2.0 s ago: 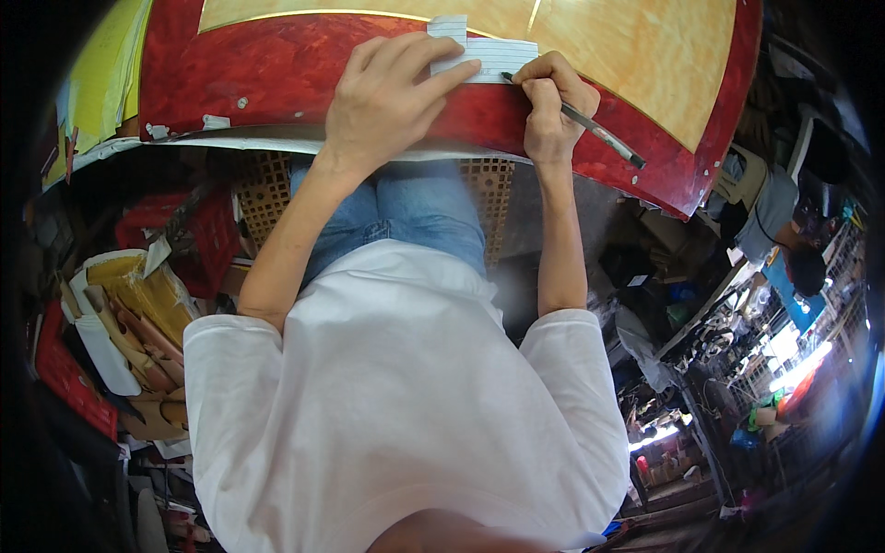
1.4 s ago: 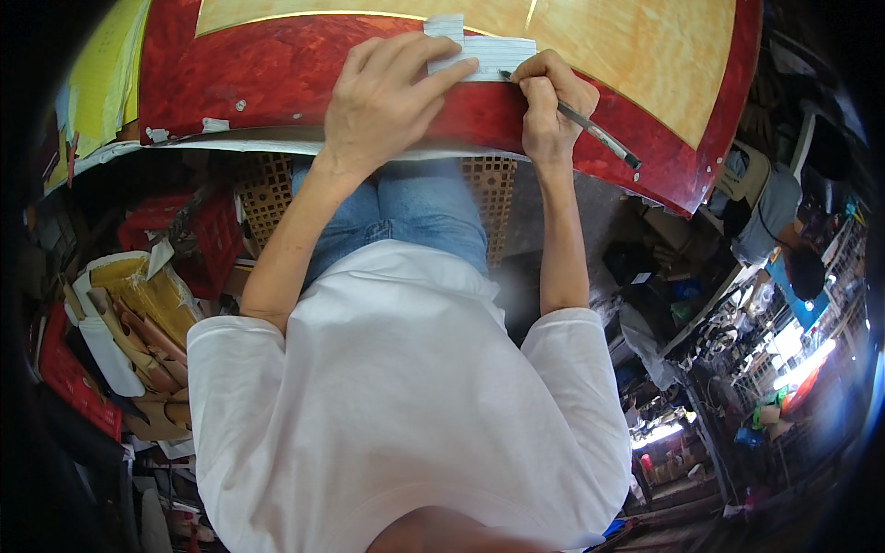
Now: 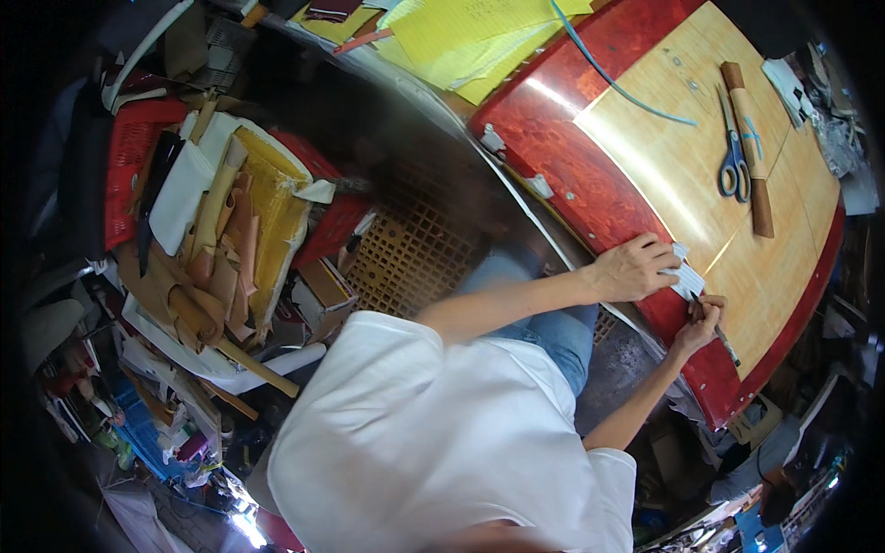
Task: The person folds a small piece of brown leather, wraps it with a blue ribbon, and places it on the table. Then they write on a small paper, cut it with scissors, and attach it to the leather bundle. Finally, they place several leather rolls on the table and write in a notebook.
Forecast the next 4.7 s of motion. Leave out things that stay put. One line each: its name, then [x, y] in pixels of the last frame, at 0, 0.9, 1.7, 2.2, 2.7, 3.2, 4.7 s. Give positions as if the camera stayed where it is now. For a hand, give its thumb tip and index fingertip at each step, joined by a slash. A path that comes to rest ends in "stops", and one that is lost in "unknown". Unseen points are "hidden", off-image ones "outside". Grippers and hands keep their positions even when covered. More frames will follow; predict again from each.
pen: [718, 332] [716, 328] [713, 327] [713, 327] [713, 327] [719, 328] [708, 236]
lined paper scrap: [684, 276] [680, 277] [680, 277] [680, 277] [680, 277] [684, 270] [662, 265]
yellow sheet of notes: [463, 30] [463, 13] outside outside outside outside outside
left hand: [661, 283]/[674, 278] [435, 0]/outside outside [388, 12]/outside outside [675, 293]/[686, 288] [632, 301]/[652, 280]

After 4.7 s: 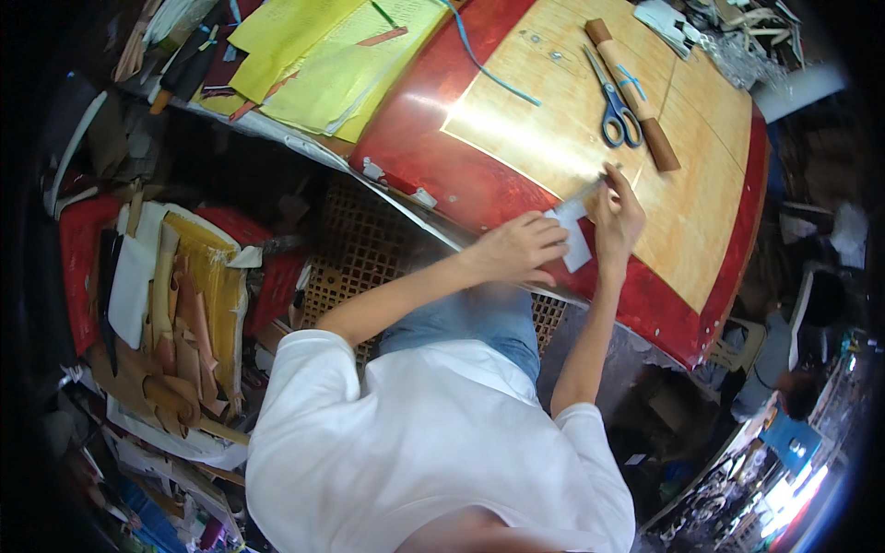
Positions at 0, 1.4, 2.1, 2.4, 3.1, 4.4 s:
pen: [592, 189] [401, 78] hidden hidden hidden hidden
lined paper scrap: [571, 232] [537, 180] [592, 209] [593, 223] [590, 242] [551, 223]
blue-handled scissors: [614, 106] [614, 162] [555, 303] [556, 296] [554, 299] [584, 289]
left hand: [551, 276]/[563, 250] [516, 198]/[519, 179] [565, 236]/[587, 186] [560, 252]/[588, 205] [556, 272]/[583, 219] [541, 224]/[566, 194]
right hand: [602, 184]/[606, 167] [615, 186]/[618, 179] [510, 359]/[528, 321] [511, 352]/[527, 320] [511, 346]/[523, 333] [559, 337]/[569, 325]

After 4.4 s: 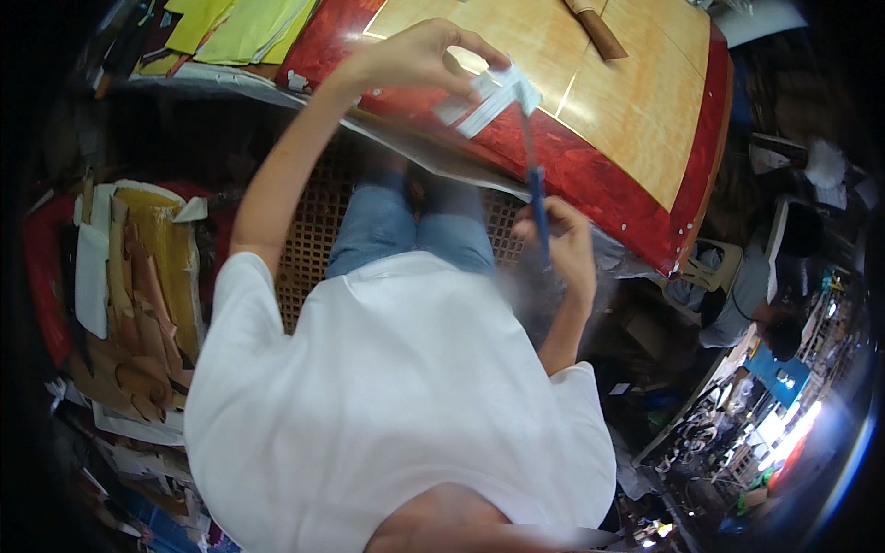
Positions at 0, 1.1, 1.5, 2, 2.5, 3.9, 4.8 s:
lined paper scrap: [484, 102] [533, 86] [533, 86] [533, 86] [533, 86] [533, 86] [448, 49]
small paper label: hidden [610, 57] [600, 23] outside outside outside outside
blue-handled scissors: [534, 177] [544, 131] [544, 131] [544, 131] [544, 131] [544, 112] [475, 72]
brown leather roll with blue ribbon: [596, 28] [596, 28] outside outside outside outside outside
left hand: [471, 100]/[497, 72] [605, 45]/[620, 19] outside outside outside [511, 82]/[508, 59] [449, 66]/[435, 36]
right hand: [511, 227]/[521, 215] [620, 50]/[608, 40] [602, 9]/[600, 8] outside outside/[573, 2] [535, 106]/[551, 94] [472, 48]/[478, 40]

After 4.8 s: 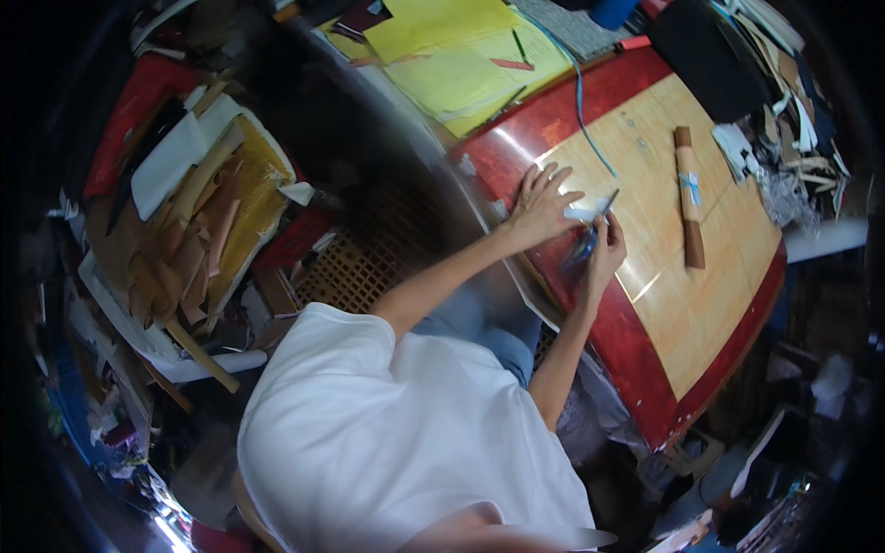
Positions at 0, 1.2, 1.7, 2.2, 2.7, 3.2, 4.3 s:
lined paper scrap: [586, 213] [488, 67] [488, 72] [488, 72] [488, 72] [488, 72] hidden
blue-handled scissors: [590, 235] [503, 108] [494, 86] stops
black leather roll with tan end: hidden hidden outside [318, 12] [321, 9] [322, 8] outside
maroon leather bundle: [359, 21] [359, 21] [387, 2] [412, 11] [414, 21] [413, 20] [391, 15]
left hand: [576, 222]/[579, 191] [465, 72]/[463, 71] outside [358, 3]/outside outside outside outside
right hand: [599, 216]/[605, 209] [504, 87]/[518, 80] [375, 22]/[385, 19] [393, 8]/outside [399, 11]/outside outside outside

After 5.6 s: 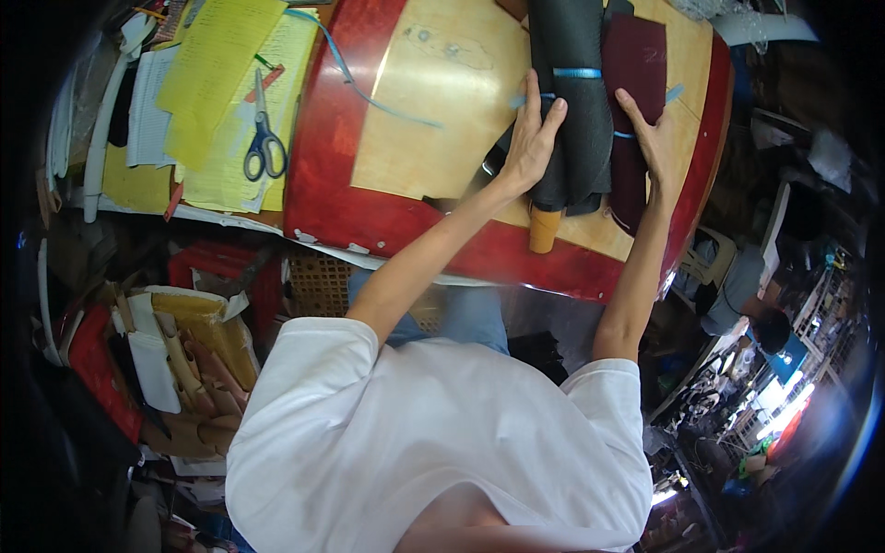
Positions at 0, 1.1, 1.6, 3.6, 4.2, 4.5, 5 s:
black leather roll with yellow tag: [577, 90] [555, 20] [579, 12] [536, 62] stops
black leather roll with tan end: [548, 152] [558, 138] [591, 121] [617, 101] stops
maroon leather bundle: [636, 111] [620, 49] [648, 50] [650, 66] stops
black leather scrap: [487, 173] [510, 128] [465, 200] [114, 150] stops
left hand: [569, 106]/[524, 75] [523, 134]/[498, 105] [464, 209]/[456, 185] [232, 121]/[239, 105] [143, 118]/[126, 116] [135, 117]/[120, 123] unknown
right hand: [617, 93]/[645, 81] [555, 108]/[637, 56] [595, 108]/[657, 53] [300, 143]/[293, 130] [285, 149]/[288, 133] [283, 148]/[291, 134] [288, 141]/[292, 124]

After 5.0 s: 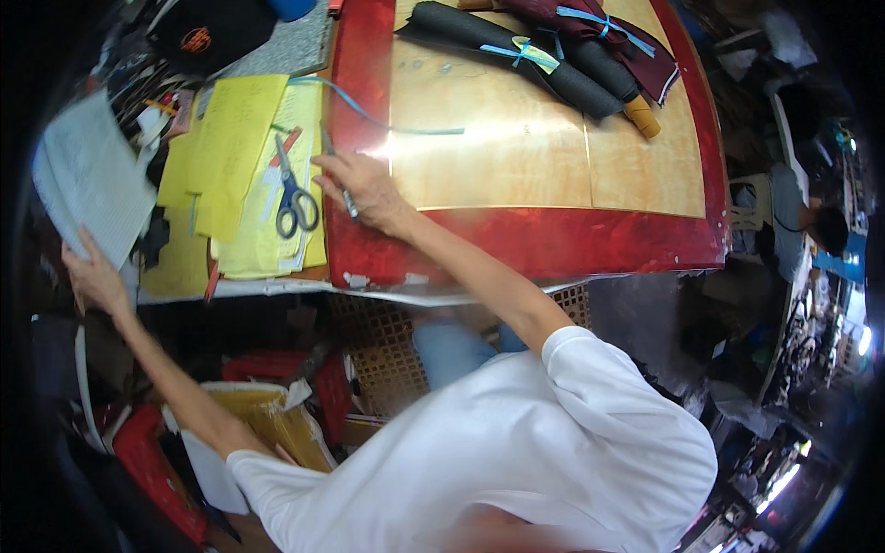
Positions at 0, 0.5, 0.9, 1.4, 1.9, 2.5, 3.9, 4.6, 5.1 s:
pen: [339, 173] [613, 235] [591, 246] [622, 217] [616, 216] [617, 225] stops
lined notebook with green cover: [91, 180] [519, 195] [509, 206] [515, 217] [514, 210] [510, 217] [499, 213] [504, 216] [511, 213]
left hand: [87, 227]/[75, 233] [449, 225]/[442, 210] [447, 247]/[429, 228] [513, 228]/[485, 183] [508, 225]/[481, 183] [508, 237]/[477, 199] [511, 245]/[490, 213] [507, 244]/[485, 211] [504, 243]/[483, 211]
right hand: [319, 182]/[319, 163] [593, 211]/[579, 201] [561, 226]/[564, 209] [593, 212]/[618, 184] [603, 212]/[611, 195] [601, 218]/[607, 204] [613, 215]/[618, 204] [611, 217]/[615, 207] [607, 220]/[612, 208]

